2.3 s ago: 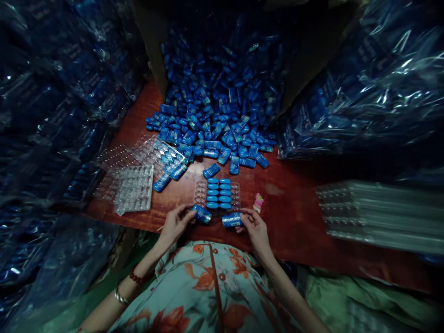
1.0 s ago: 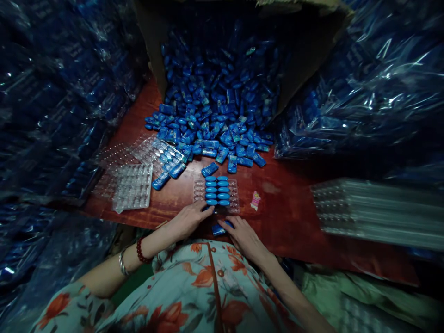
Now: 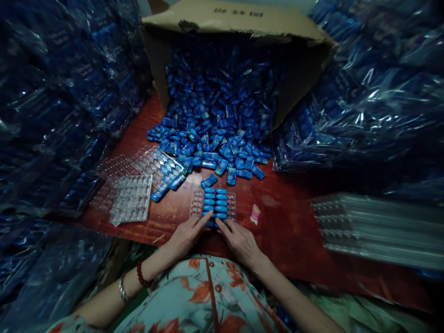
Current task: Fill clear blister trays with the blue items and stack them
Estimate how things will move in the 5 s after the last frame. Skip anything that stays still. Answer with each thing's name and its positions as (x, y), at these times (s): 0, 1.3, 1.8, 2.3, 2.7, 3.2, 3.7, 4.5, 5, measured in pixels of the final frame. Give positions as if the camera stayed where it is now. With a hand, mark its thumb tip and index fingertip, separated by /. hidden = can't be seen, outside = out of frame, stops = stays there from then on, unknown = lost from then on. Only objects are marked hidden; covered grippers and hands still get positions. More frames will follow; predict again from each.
small blue packet: (209, 181) (194, 188) (200, 190) (201, 188) stops
small blue packet: (231, 177) (233, 181) (248, 200) (244, 197) (241, 194) (236, 190) stops
small blue packet: hidden hidden hidden hidden hidden hidden (212, 164) (199, 197) (199, 191)
small blue packet: hidden hidden hidden hidden hidden hidden (249, 173) (238, 199) (236, 197)
left hand: (203, 229)/(210, 214) (190, 191)/(188, 183) (194, 194)/(201, 191) (197, 196)/(202, 198) (200, 197)/(203, 200) (208, 165)/(211, 164) (205, 167)/(210, 162) (194, 202)/(202, 196) (196, 194)/(205, 194)
right hand: (222, 230)/(215, 220) (238, 186)/(237, 179) (250, 203)/(250, 197) (238, 200)/(230, 200) (236, 197)/(231, 198) (231, 176)/(226, 175) (250, 176)/(246, 169) (245, 203)/(233, 198) (245, 200)/(234, 194)

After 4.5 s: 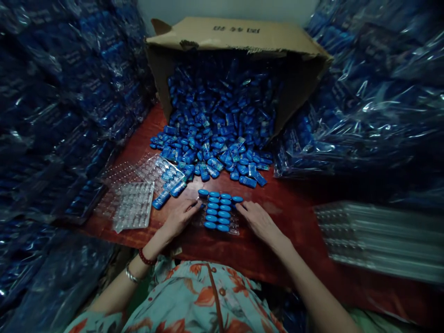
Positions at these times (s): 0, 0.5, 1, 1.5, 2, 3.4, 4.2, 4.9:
small blue packet: hidden hidden hidden (202, 170) (171, 197) (201, 206) stops
small blue packet: hidden hidden hidden (245, 180) (250, 213) (237, 214) stops
small blue packet: hidden hidden hidden hidden hidden (199, 167) (183, 214) (198, 217)
small blue packet: hidden hidden hidden hidden hidden (213, 169) (241, 222) (238, 221)
left hand: (194, 211)/(202, 204) (197, 201)/(205, 201) (197, 190)/(204, 185) (204, 181)/(208, 171) (171, 204)/(174, 195) (201, 182)/(201, 181) (180, 217)/(179, 208) (192, 220)/(202, 212)
right hand: (245, 211)/(233, 206) (245, 208)/(234, 202) (237, 207)/(228, 202) (247, 186)/(244, 178) (252, 215)/(256, 207) (216, 178)/(211, 169) (250, 228)/(245, 220) (245, 228)/(231, 218)

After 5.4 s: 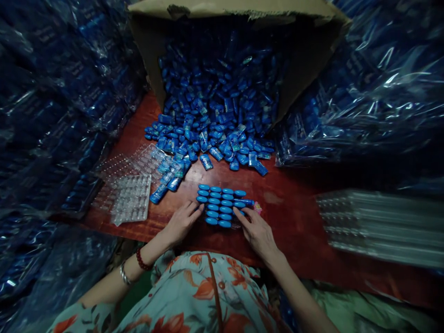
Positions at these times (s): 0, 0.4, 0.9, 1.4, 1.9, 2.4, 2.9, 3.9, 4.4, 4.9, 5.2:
small blue packet: (206, 162) (206, 162) (206, 162) (206, 162) (206, 162) (206, 164) (175, 210) (195, 214) stops
small blue packet: hidden hidden hidden hidden hidden (234, 161) (247, 222) (237, 213) stops
small blue packet: hidden hidden hidden hidden hidden hidden hidden hidden (208, 171) (181, 227) (194, 223)
small blue packet: hidden hidden hidden hidden hidden hidden (240, 170) (240, 170) (248, 185) (241, 219) (235, 223)
left hand: (197, 213)/(206, 205) (198, 209)/(206, 206) (200, 210)/(207, 208) (211, 206)/(213, 186) (209, 191)/(213, 177) (210, 171)/(207, 158) (172, 211)/(169, 205) (215, 171)/(219, 167) (206, 172)/(208, 169) (178, 229)/(179, 223) (189, 229)/(195, 222)
right hand: (246, 221)/(232, 208) (253, 208)/(254, 195) (249, 203)/(236, 197) (248, 204)/(234, 196) (242, 197)/(230, 191) (236, 170)/(230, 165) (254, 226)/(255, 219) (252, 184)/(245, 181) (242, 190)/(248, 182) (247, 223)/(242, 217) (245, 228)/(232, 225)

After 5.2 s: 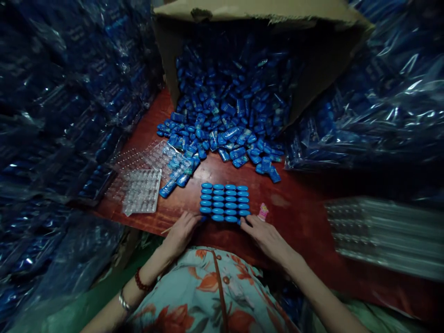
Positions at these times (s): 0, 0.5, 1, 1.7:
small blue packet: (218, 218) (218, 218) (218, 218) (223, 228)
small blue packet: (231, 219) (231, 219) (231, 219) (238, 231)
small blue packet: (242, 189) (242, 189) (242, 189) (251, 196)
small blue packet: (243, 194) (243, 194) (245, 197) (249, 201)
small blue packet: (243, 200) (243, 200) (246, 204) (250, 209)
small blue packet: (243, 206) (243, 206) (247, 210) (251, 216)
left hand: (197, 223)/(203, 217) (208, 222)/(212, 223) (208, 195)/(202, 178) (212, 206)/(204, 189)
right hand: (251, 227)/(239, 224) (251, 226)/(236, 222) (236, 204)/(241, 188) unknown

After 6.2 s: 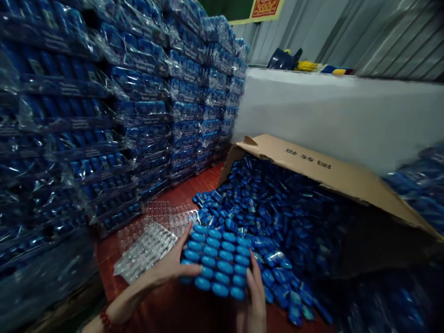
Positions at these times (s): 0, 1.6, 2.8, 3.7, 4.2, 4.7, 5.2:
clear blister tray: (217, 261) hidden (198, 185) stops
clear blister tray: (182, 228) (182, 228) (182, 228) (182, 228) (182, 228) (199, 246) outside
right hand: (240, 268)/(243, 248) (197, 207)/(199, 202) (245, 263)/(239, 258) (260, 288)/(266, 272) (231, 261)/(228, 250) (212, 256)/(212, 245) (232, 276)/(227, 271)

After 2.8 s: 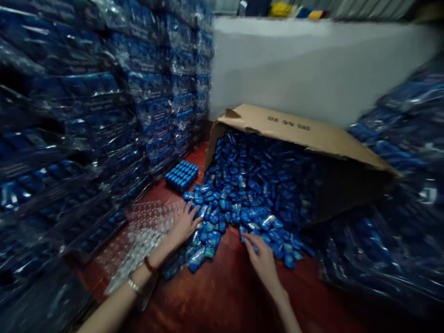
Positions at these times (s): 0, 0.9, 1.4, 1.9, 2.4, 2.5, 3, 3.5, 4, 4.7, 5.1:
clear blister tray: (173, 233) (173, 233) (173, 233) (198, 240) (228, 331) stops
small blue packet: hidden hidden hidden hidden hidden hidden (214, 224) (215, 294) (222, 293) (224, 297) (225, 300)
small blue packet: hidden hidden hidden hidden hidden hidden (244, 231) (259, 307) (232, 298) (236, 301) (239, 303)
left hand: (197, 217)/(197, 208) (227, 219)/(224, 209) (200, 234)/(201, 222) (146, 272)/(132, 251) (214, 225)/(210, 216) (217, 223)/(209, 212) (219, 225)/(217, 215) (215, 283)/(214, 276) (211, 296)/(222, 287) (220, 296)/(225, 297) (216, 262)/(213, 244)
right hand: (245, 239)/(238, 236) (260, 253)/(262, 238) (232, 242)/(227, 231) (213, 243)/(210, 232) (235, 254)/(230, 250) (237, 230)/(233, 223) (242, 234)/(241, 225) (260, 310)/(259, 296) (246, 314)/(232, 293) (243, 311)/(228, 295) (252, 285)/(251, 272)

